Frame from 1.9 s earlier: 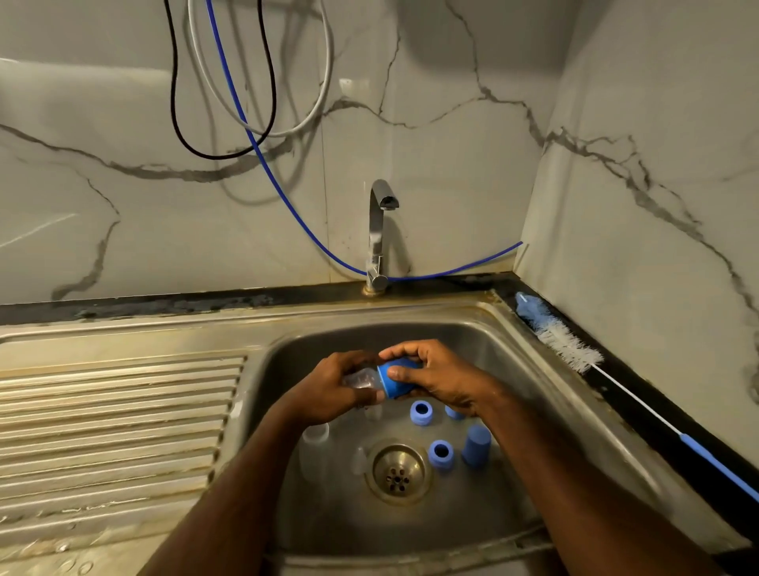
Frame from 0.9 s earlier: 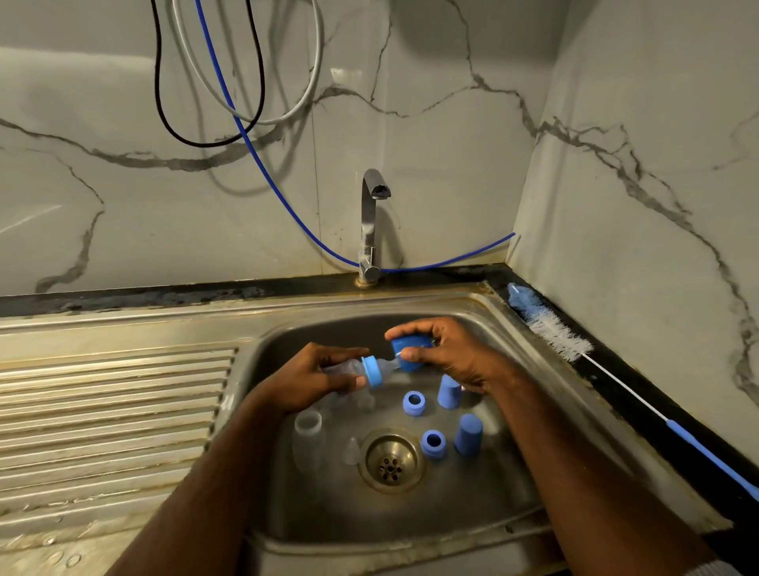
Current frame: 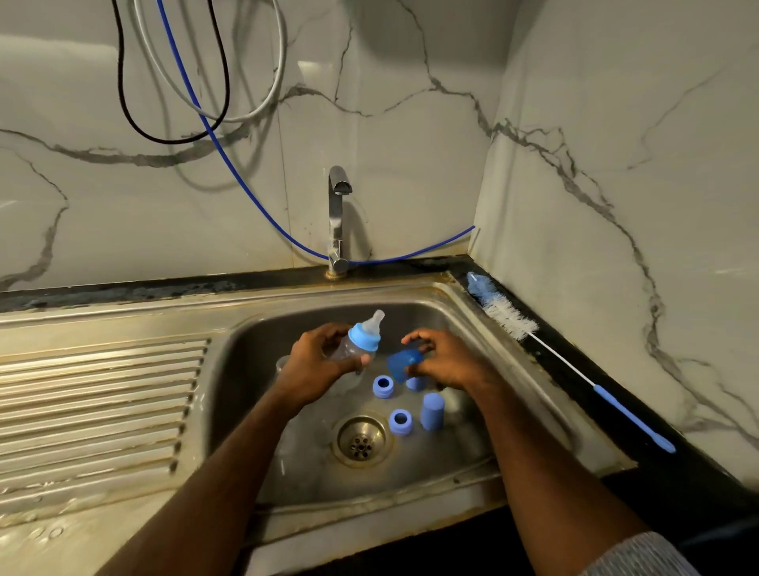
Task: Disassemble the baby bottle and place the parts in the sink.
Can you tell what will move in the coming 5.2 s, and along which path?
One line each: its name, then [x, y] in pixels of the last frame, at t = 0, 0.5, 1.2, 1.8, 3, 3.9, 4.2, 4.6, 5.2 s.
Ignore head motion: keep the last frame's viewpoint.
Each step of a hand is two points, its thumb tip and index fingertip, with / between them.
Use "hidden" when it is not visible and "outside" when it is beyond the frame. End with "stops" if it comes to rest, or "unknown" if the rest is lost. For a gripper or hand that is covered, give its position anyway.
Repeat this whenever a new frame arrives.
dark blue bottle cap: [404, 362] [443, 441] [447, 452] stops
clear baby bottle body: [350, 354] [362, 364] [358, 353] [352, 351] [334, 369] [292, 415] [280, 445] [279, 465] [280, 468]
light blue screw collar: [363, 337] [373, 349] [371, 339] [377, 349] [358, 337] [349, 352] [342, 369] stops
clear silicone nipple: [374, 322] [381, 333] [383, 325] [394, 334] [374, 324] [363, 341] [356, 355] stops
left hand: [369, 360]/[356, 329] [381, 372]/[363, 346] [377, 358]/[364, 330] [373, 361]/[364, 341] [352, 346]/[351, 342] [304, 426]/[296, 388] [280, 467]/[286, 417] [265, 482]/[283, 430] [287, 477]/[292, 423]
right hand: [408, 375]/[403, 348] [452, 455]/[438, 422] [403, 335]/[396, 339] [366, 335]/[371, 350] [354, 334]/[369, 308] [354, 363]/[352, 326] [345, 380]/[343, 340] [344, 380]/[340, 345] [342, 381]/[336, 349]

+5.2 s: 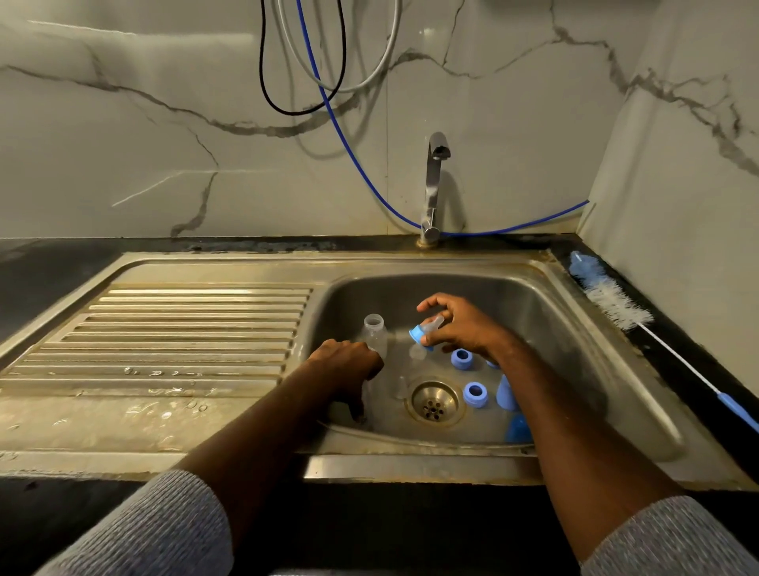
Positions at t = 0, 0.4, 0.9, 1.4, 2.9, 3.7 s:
light blue screw collar: [419, 335] [416, 317] [411, 295] [415, 296] [409, 300] [416, 302]
clear silicone nipple: [433, 324] [434, 311] [431, 301] [432, 301] hidden [412, 303]
left hand: [364, 415]/[372, 371] [416, 325]/[402, 316] [413, 310]/[411, 287] [418, 305]/[420, 289] [410, 308]/[414, 297] [419, 315]/[419, 295]
right hand: [421, 342]/[418, 312] [418, 323]/[422, 312] [426, 308]/[421, 290] [429, 297]/[429, 294] [424, 306]/[422, 308] [431, 311]/[426, 303]

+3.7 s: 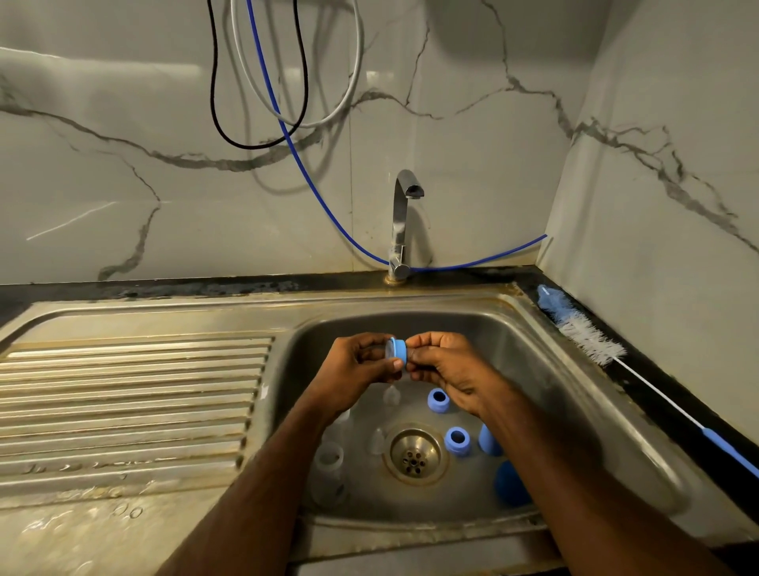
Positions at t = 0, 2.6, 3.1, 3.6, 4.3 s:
light blue screw collar: [398, 353] [471, 480] stops
clear silicone nipple: [389, 349] [392, 370] [395, 372] [392, 434] [380, 482]
left hand: [399, 363]/[397, 340] [398, 381]/[395, 367] [397, 385]/[396, 374] [357, 366]/[349, 356] [360, 364]/[355, 358]
right hand: [410, 357]/[404, 348] [469, 450]/[467, 442] [398, 369]/[402, 358] [394, 438]/[390, 427] [383, 488]/[379, 471]

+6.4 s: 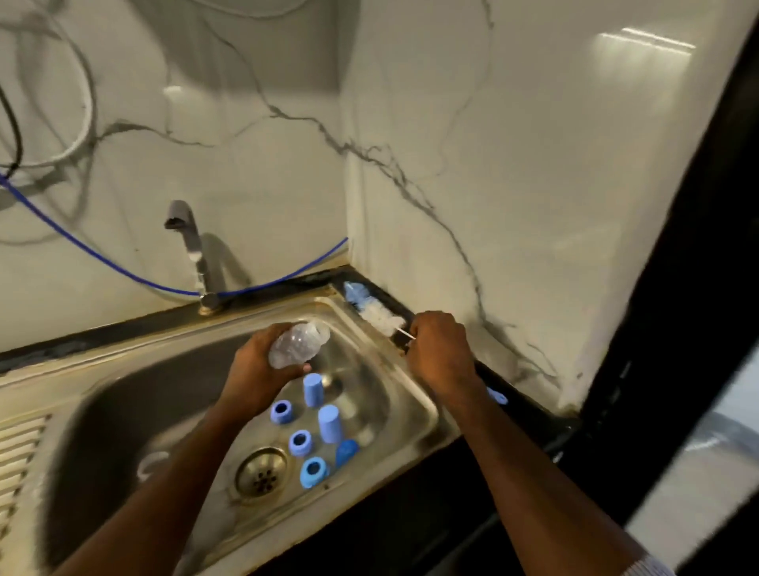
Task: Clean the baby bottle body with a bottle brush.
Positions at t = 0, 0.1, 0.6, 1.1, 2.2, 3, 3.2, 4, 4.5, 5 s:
clear baby bottle body: [298, 344] [321, 340] [251, 327] [62, 363] outside [48, 369] [47, 377] [34, 378] [74, 372] [66, 364]
blue and white bottle brush: [410, 336] [423, 344] [358, 328] [231, 336] [256, 343] [221, 356] [218, 343] [242, 345] stops
left hand: [311, 372]/[299, 332] [332, 367]/[322, 326] [267, 351]/[244, 312] [49, 357]/[32, 360] outside [21, 362]/[21, 347] [30, 359]/[8, 357] [5, 366]/[20, 361] [8, 351]/[58, 350] [34, 361]/[41, 350]
right hand: [414, 341]/[415, 332] [437, 354]/[446, 342] [394, 333]/[387, 325] [263, 325]/[278, 342] [298, 328]/[314, 349] [261, 363]/[267, 356] [255, 333]/[260, 333] [278, 328]/[278, 339] [277, 329]/[274, 337] [276, 329]/[272, 335]

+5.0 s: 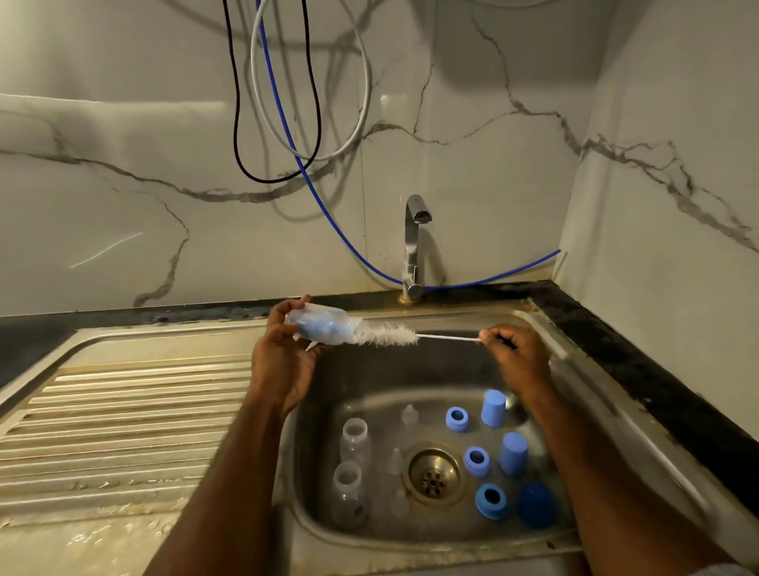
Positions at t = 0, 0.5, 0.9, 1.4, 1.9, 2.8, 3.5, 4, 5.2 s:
clear baby bottle body: [321, 324] [306, 321] [322, 324] [313, 323] [304, 316] [320, 332] [318, 339] [307, 342] [309, 343]
left hand: [304, 317]/[306, 308] [290, 315]/[295, 309] [300, 320]/[304, 315] [288, 309]/[290, 306] [288, 307]/[283, 301] [302, 318]/[303, 310] [305, 307]/[302, 323] [287, 304]/[295, 337] [291, 307]/[286, 351]
right hand: [480, 336]/[476, 341] [491, 335]/[490, 343] [482, 335]/[482, 343] [472, 340]/[487, 363] [475, 339]/[485, 363] [476, 337]/[489, 337] [475, 339]/[486, 334] [480, 348]/[488, 342] [487, 344]/[495, 337]

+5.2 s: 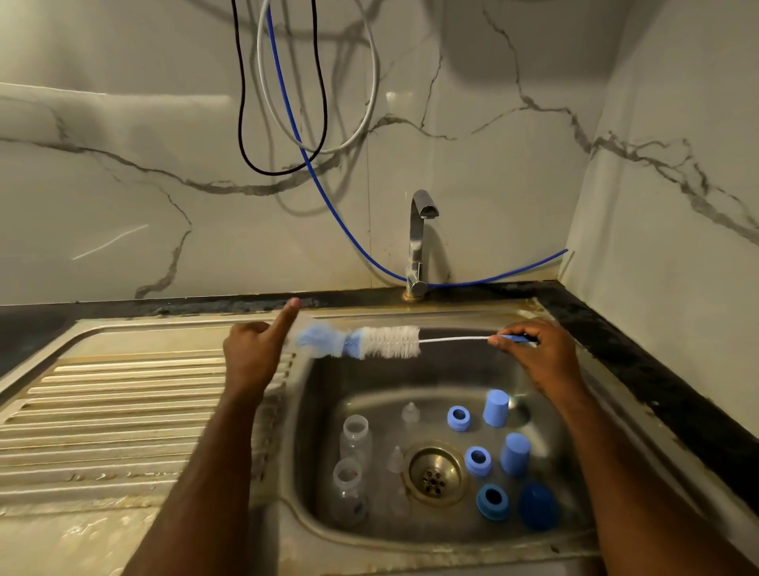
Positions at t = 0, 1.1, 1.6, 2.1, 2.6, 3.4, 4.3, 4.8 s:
clear baby bottle body: [311, 337] [297, 332] [317, 329] [301, 323] [291, 316] [268, 314] [349, 320] [321, 322]
blue and white bottle brush: [444, 340] [445, 336] [429, 338] [445, 330] [437, 332] [438, 339] [406, 331] [402, 339]
left hand: [293, 301]/[287, 346] [273, 295]/[281, 330] [304, 317]/[300, 311] [295, 312]/[291, 306] [292, 319]/[274, 307] [254, 311]/[253, 331] [348, 319]/[353, 314] [322, 319]/[330, 311]
right hand: [491, 343]/[500, 336] [489, 341]/[501, 332] [473, 341]/[483, 345] [490, 335]/[503, 338] [481, 336]/[496, 368] [484, 345]/[482, 368] [449, 361]/[444, 371] [449, 365]/[447, 377]

